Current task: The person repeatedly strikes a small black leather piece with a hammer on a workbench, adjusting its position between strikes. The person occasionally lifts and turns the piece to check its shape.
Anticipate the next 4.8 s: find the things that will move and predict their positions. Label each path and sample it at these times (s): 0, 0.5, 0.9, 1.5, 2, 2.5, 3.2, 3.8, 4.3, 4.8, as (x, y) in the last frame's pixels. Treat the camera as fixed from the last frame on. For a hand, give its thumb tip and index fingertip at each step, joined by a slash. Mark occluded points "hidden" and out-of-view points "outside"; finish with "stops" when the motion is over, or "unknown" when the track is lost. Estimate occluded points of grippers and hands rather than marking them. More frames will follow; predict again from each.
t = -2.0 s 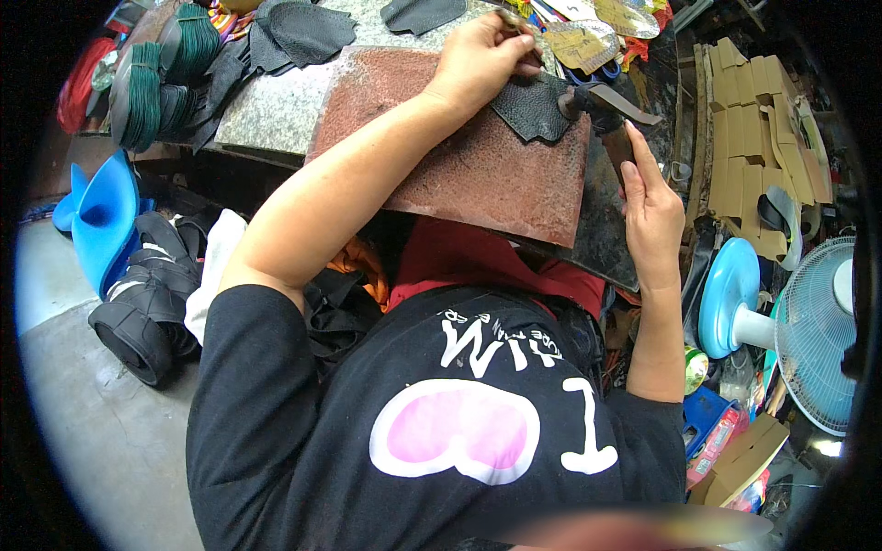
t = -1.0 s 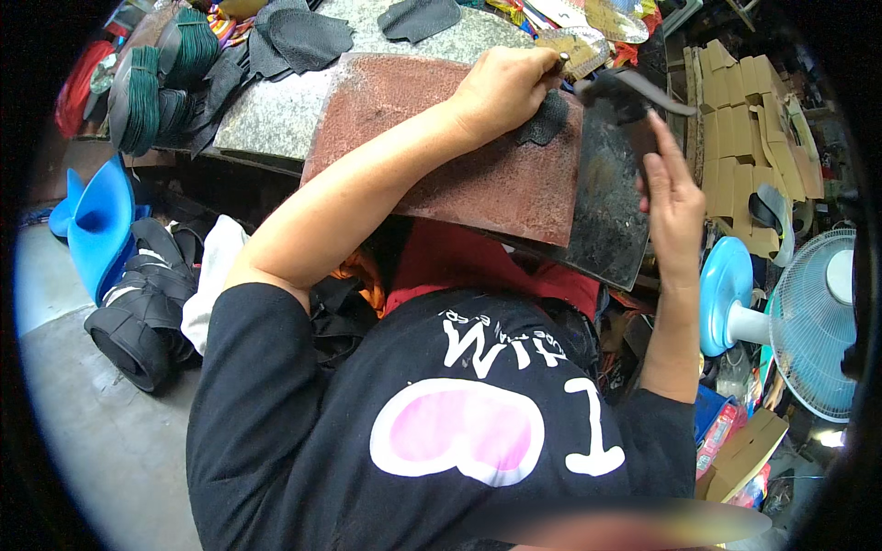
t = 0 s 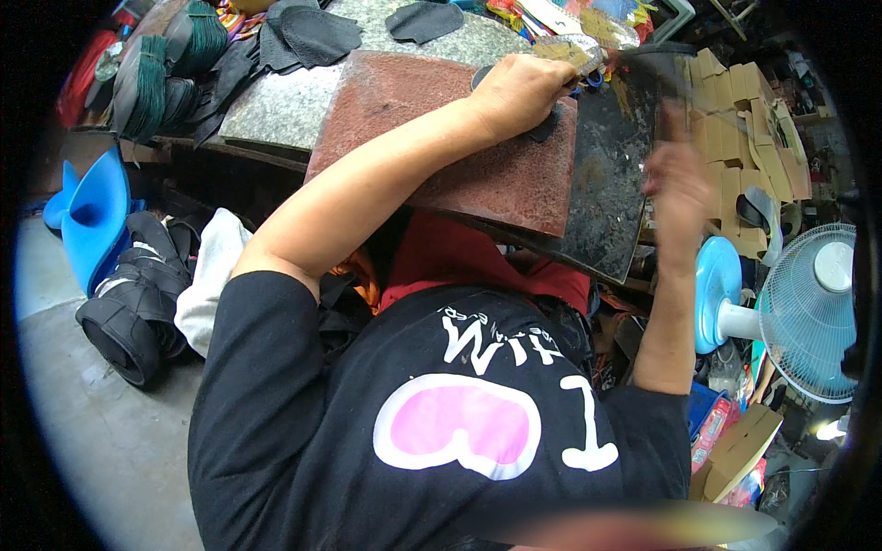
claw hammer: (671, 103) (599, 132) (610, 134) (626, 147) (641, 162) stops
small black leather piece: (540, 124) (540, 124) (540, 124) (540, 94) (557, 100) (556, 92) (556, 97) (565, 107) stops
metal hole punch: (572, 76) (490, 16) outside (513, 36) (537, 67) (527, 46) stops
left hand: (568, 89)/(565, 76) (507, 15)/(506, 11) (484, 2)/(490, 8) (506, 31)/(510, 39) (526, 86)/(531, 64) (544, 85)/(541, 61) (557, 90)/(550, 69) (560, 94)/(540, 71) (551, 90)/(533, 71) (550, 92)/(533, 74)
right hand: (699, 130)/(677, 113) (614, 168)/(616, 140) (618, 147)/(621, 127) (579, 113)/(584, 117) (583, 130)/(592, 102) (588, 100)/(590, 102) (582, 108)/(579, 114) (579, 112)/(572, 104) (583, 109)/(578, 108) (583, 106)/(576, 107)

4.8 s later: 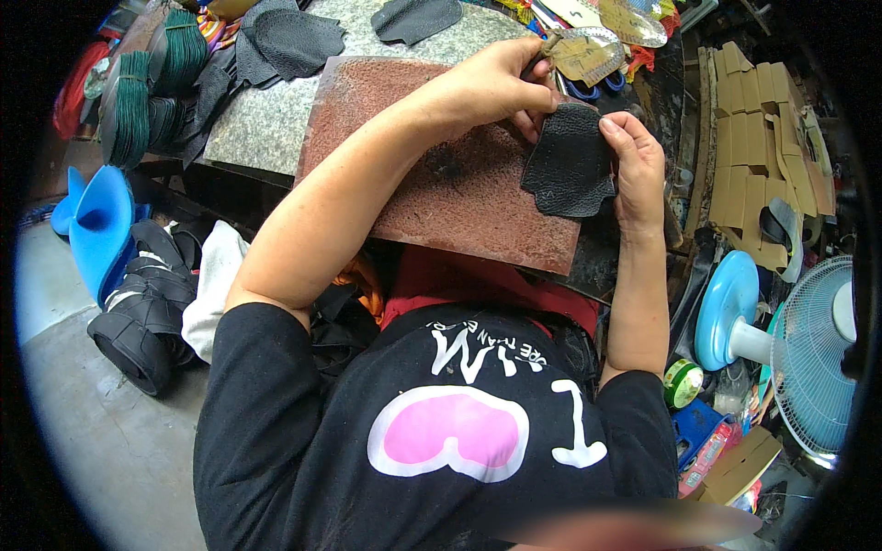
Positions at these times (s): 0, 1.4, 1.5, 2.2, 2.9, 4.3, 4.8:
small black leather piece: (568, 158) (551, 148) (551, 150) (552, 154) (547, 154) (542, 142) (542, 145)
metal hole punch: (542, 52) (542, 46) (542, 48) (543, 64) (562, 58) (549, 51) (555, 56)
left hand: (562, 105)/(542, 82) (537, 80)/(529, 63) (535, 83)/(527, 66) (539, 90)/(540, 66) (546, 96)/(545, 71) (531, 93)/(529, 66) (569, 62)/(564, 56)
right hand: (601, 117)/(593, 118) (589, 114)/(582, 110) (589, 112)/(582, 109) (610, 136)/(609, 152) (588, 131)/(588, 131) (545, 170)/(559, 124) (542, 174)/(560, 127)

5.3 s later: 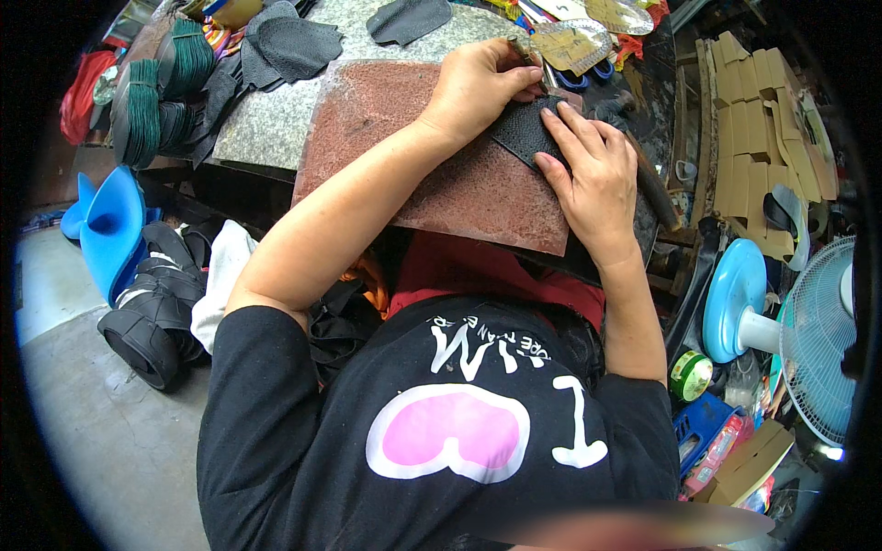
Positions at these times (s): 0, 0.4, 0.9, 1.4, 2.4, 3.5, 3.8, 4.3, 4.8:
claw hammer: (645, 172) (645, 172) (739, 138) (618, 146) (622, 151) (658, 147) (798, 194) (619, 157) (631, 153)
metal hole punch: (532, 58) (540, 60) (574, 80) (532, 53) (536, 47) (588, 82) (591, 83) (519, 10) (495, 40)
left hand: (538, 71)/(538, 65) (546, 76)/(544, 66) (573, 89)/(572, 74) (540, 55)/(542, 57) (553, 57)/(553, 56) (580, 91)/(583, 76) (584, 93)/(584, 78) outside/(526, 0) (507, 43)/(506, 41)
right hand: (540, 159)/(553, 117) (640, 175)/(656, 149) (730, 195)/(739, 136) (636, 193)/(642, 155) (640, 197)/(648, 161) (768, 241)/(757, 200) (750, 238)/(766, 185) (633, 209)/(640, 176) (652, 179)/(657, 161)

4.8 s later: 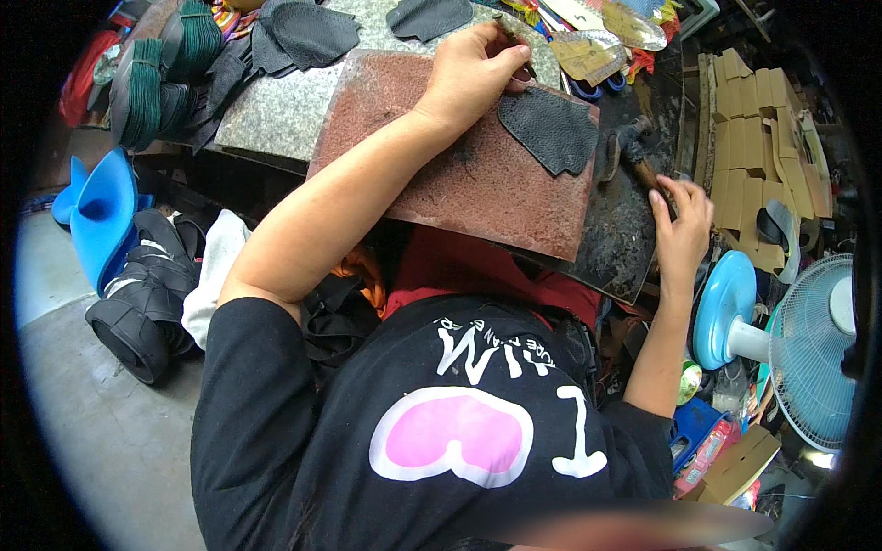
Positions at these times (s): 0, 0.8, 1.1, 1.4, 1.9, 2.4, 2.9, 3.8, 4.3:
claw hammer: (639, 165) (659, 201) (659, 201) (659, 201) (659, 201) (659, 201) (655, 168) (625, 159) (708, 148)
small black leather piece: (549, 127) (552, 132) (553, 131) (551, 130) (556, 131) (554, 132) (563, 141) stops
metal hole punch: (515, 44) (527, 56) (526, 54) (526, 53) (535, 61) (538, 64) (564, 68) (533, 42) (555, 65)
left hand: (528, 49)/(526, 47) (537, 68)/(529, 61) (533, 65)/(524, 60) (536, 67)/(526, 61) (543, 73)/(539, 69) (545, 74)/(544, 68) (564, 87)/(559, 73) (546, 57)/(547, 54) (559, 78)/(556, 71)
right hand: (655, 190)/(662, 174) (587, 121)/(598, 121) (586, 116)/(597, 119) (580, 114)/(594, 117) (585, 118)/(597, 117) (583, 118)/(595, 118) (660, 178)/(671, 164) (632, 176)/(638, 150) (715, 183)/(711, 149)

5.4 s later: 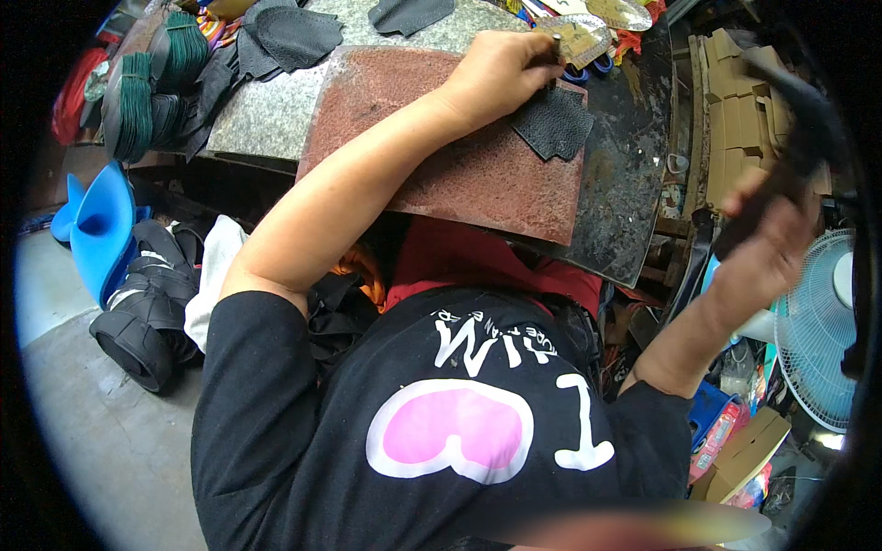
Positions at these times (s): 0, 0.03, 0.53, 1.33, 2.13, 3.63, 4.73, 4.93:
claw hammer: (790, 172) (816, 200) (616, 146) (654, 144) (633, 148) (659, 184) stops
metal hole punch: (557, 50) (563, 52) (531, 37) (585, 70) (483, 27) (501, 41) (512, 48) (511, 46)
left hand: (556, 68)/(554, 57) (561, 71)/(560, 56) (549, 48)/(546, 48) (574, 83)/(579, 70) (495, 29)/(497, 27) (538, 75)/(517, 62) (534, 97)/(525, 70) (535, 96)/(531, 72)
right hand: (736, 150)/(726, 115) (768, 166)/(758, 123) (625, 165)/(632, 141) (653, 165)/(657, 139) (640, 162)/(645, 140) (578, 96)/(571, 97) (592, 98)/(587, 100) (587, 101)/(583, 105)

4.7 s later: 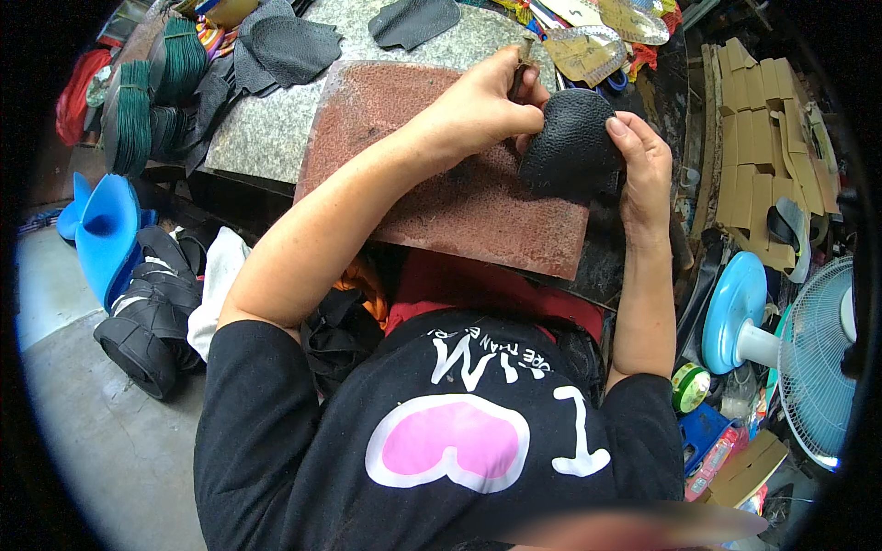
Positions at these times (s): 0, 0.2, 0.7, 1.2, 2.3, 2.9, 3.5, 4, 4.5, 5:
claw hammer: (675, 234) (675, 234) (675, 234) (675, 234) (675, 234) (675, 234) (648, 181) (775, 195) (624, 178) (625, 177)
small black leather piece: (569, 145) (566, 152) (559, 157) (554, 162) (551, 158) (539, 149) (553, 154) stops
metal hole punch: (521, 66) (520, 63) (516, 63) (516, 62) (544, 89) (511, 41) (527, 67) (556, 67) (553, 68) (544, 61)
left hand: (543, 120)/(534, 90) (544, 119)/(540, 92) (552, 106)/(533, 84) (548, 103)/(528, 84) (529, 110)/(534, 89) (521, 67)/(501, 50) (538, 78)/(538, 71) (555, 87)/(552, 74) (553, 73)/(548, 63) (550, 73)/(546, 67)
right hand: (605, 121)/(599, 123) (600, 125)/(595, 129) (592, 115)/(584, 115) (593, 119)/(585, 125) (575, 119)/(593, 128) (545, 172)/(546, 137) (648, 200)/(664, 178) (774, 222)/(779, 178) (636, 197)/(641, 165) (633, 198)/(638, 167)

